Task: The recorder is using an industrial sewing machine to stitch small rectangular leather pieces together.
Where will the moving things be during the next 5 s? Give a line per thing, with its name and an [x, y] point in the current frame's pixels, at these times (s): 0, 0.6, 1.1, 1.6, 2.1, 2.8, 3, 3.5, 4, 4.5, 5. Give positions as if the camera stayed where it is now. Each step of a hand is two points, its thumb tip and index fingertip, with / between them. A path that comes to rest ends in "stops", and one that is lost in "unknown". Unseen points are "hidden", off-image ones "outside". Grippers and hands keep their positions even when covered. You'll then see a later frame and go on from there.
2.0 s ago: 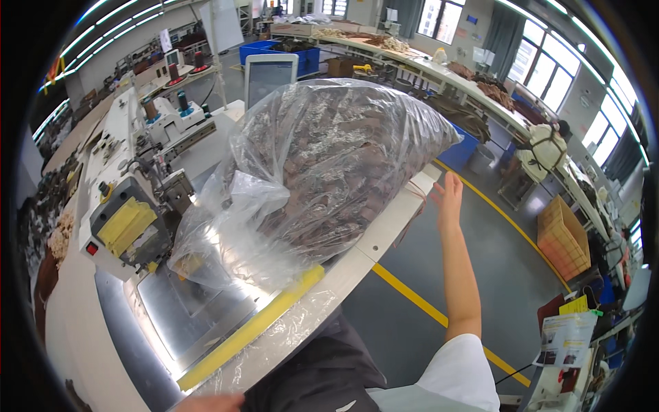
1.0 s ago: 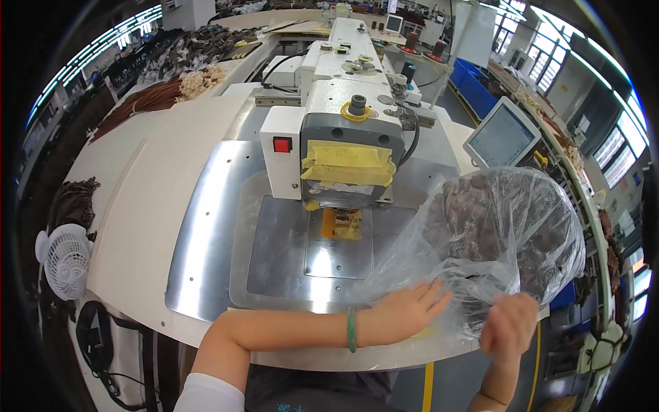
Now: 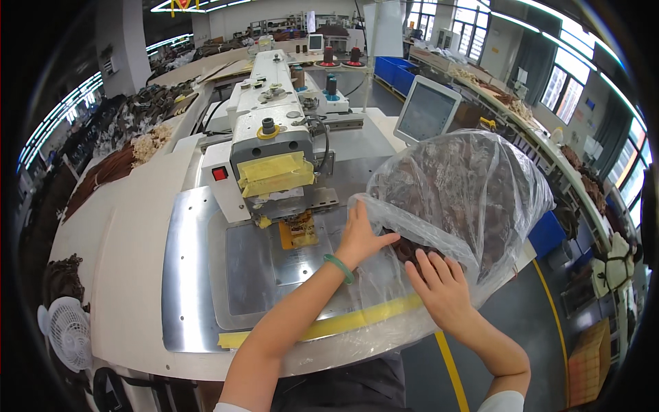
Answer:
left hand: [397, 240]/[362, 199] [366, 227]/[358, 202] [372, 195]/[375, 198] [377, 196]/[365, 193] [309, 277]/[311, 259] [249, 262]/[249, 250] [242, 261]/[243, 250] [238, 260]/[239, 249] [236, 257]/[237, 247] [244, 256]/[243, 246] [235, 255]/[233, 246]
right hand: [426, 286]/[420, 261] [422, 207]/[432, 182] [412, 330]/[393, 306] [443, 313]/[439, 294] [391, 253]/[389, 228] [371, 246]/[373, 239] [309, 385]/[312, 381] [311, 360]/[316, 354] [301, 356]/[308, 351] [309, 353]/[313, 345] [309, 355]/[313, 348]

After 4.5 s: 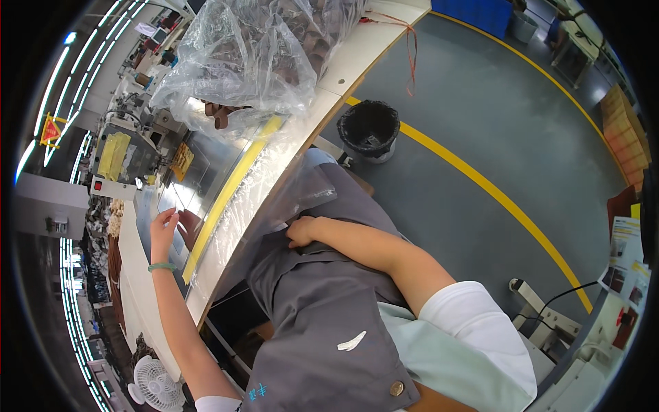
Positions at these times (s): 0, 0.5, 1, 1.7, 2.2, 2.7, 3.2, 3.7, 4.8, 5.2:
small brown leather loop: [220, 122] [220, 122] [220, 122] [199, 136] [194, 168] [198, 173] [203, 162] [195, 167] [189, 170] [201, 163]
left hand: [175, 215]/[173, 210] [174, 220]/[172, 216] [178, 222]/[175, 217] [173, 209]/[171, 202] [195, 180]/[194, 177] [197, 184]/[194, 177] [190, 175]/[183, 176] [191, 177]/[193, 181] [189, 177]/[194, 177] [192, 167]/[197, 167]
right hand: [290, 249]/[294, 239] [294, 250]/[297, 241] [325, 247]/[314, 244] [200, 141]/[195, 133] [197, 165]/[193, 159] [204, 176]/[199, 167] [207, 167]/[204, 157] [199, 171]/[194, 162] [203, 171]/[190, 175] [205, 164]/[196, 161]

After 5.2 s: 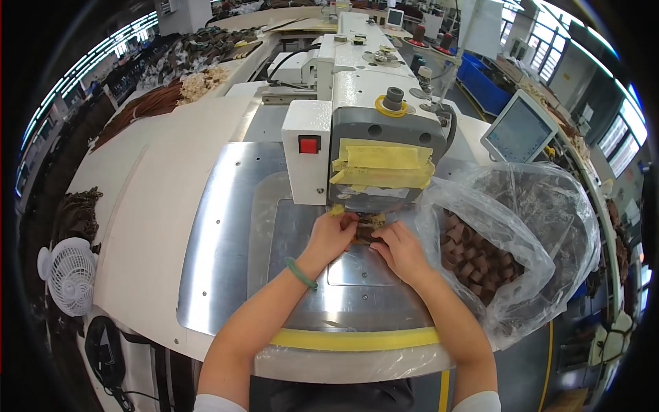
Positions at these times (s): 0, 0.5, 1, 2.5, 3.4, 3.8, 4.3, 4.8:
left hand: [355, 223]/[354, 222] [350, 225]/[350, 222] [358, 232]/[353, 227] [357, 232]/[353, 227] [350, 239]/[358, 229] [352, 235]/[354, 229] stops
right hand: [374, 246]/[373, 234] [372, 247]/[368, 239] [375, 238]/[366, 228] [370, 234]/[376, 228] stops

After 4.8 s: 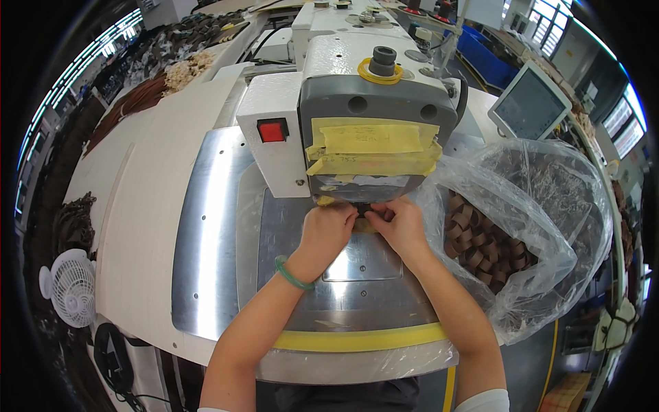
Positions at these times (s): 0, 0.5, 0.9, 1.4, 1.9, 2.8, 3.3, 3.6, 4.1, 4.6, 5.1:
small brown leather loop: [362, 208] [363, 208] [363, 206] [362, 209] [370, 233] [359, 216] [361, 209] stops
left hand: [354, 216]/[351, 213] [352, 216]/[350, 212] [353, 214]/[350, 211] [348, 210]/[347, 203] [348, 237]/[356, 230] [354, 224]/[352, 210] [353, 214]/[347, 204] [344, 211]/[348, 210] [353, 215]/[348, 207] [357, 214]/[347, 207] [355, 214]/[352, 211]

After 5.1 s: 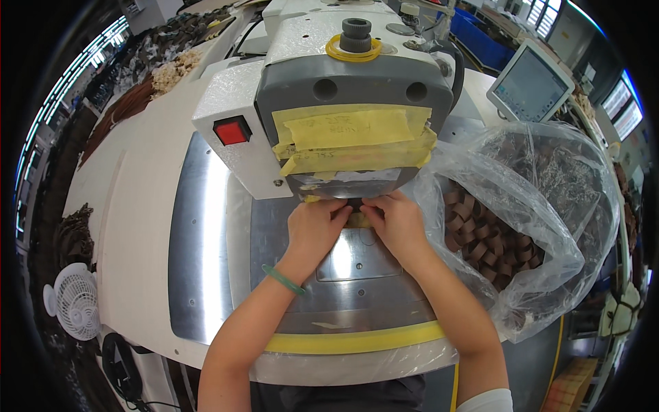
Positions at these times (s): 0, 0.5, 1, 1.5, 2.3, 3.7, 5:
small brown leather loop: [355, 204] [355, 206] [356, 204] [356, 204] [357, 202] [352, 235] [331, 225]
left hand: [349, 208]/[345, 204] [347, 210]/[343, 205] [347, 208]/[345, 204] [348, 208]/[344, 207] [347, 207]/[344, 206] [337, 238]/[346, 225] [328, 223]/[331, 216]

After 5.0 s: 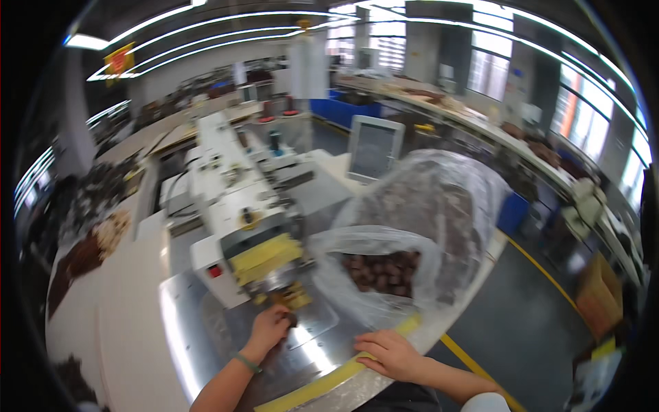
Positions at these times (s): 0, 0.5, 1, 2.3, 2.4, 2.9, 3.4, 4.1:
left hand: [287, 320]/[287, 315] [312, 322]/[317, 319] [348, 320]/[354, 316] [363, 311]/[369, 301] [363, 310]/[369, 300] [374, 304]/[378, 292] [394, 294]/[397, 280] [271, 306]/[271, 288]
right hand: [361, 359]/[360, 347] [386, 355]/[388, 354] [414, 373]/[419, 371] [417, 376]/[435, 368] [418, 376]/[435, 368] [421, 376]/[436, 373] [434, 362]/[434, 353] [409, 373]/[408, 364]

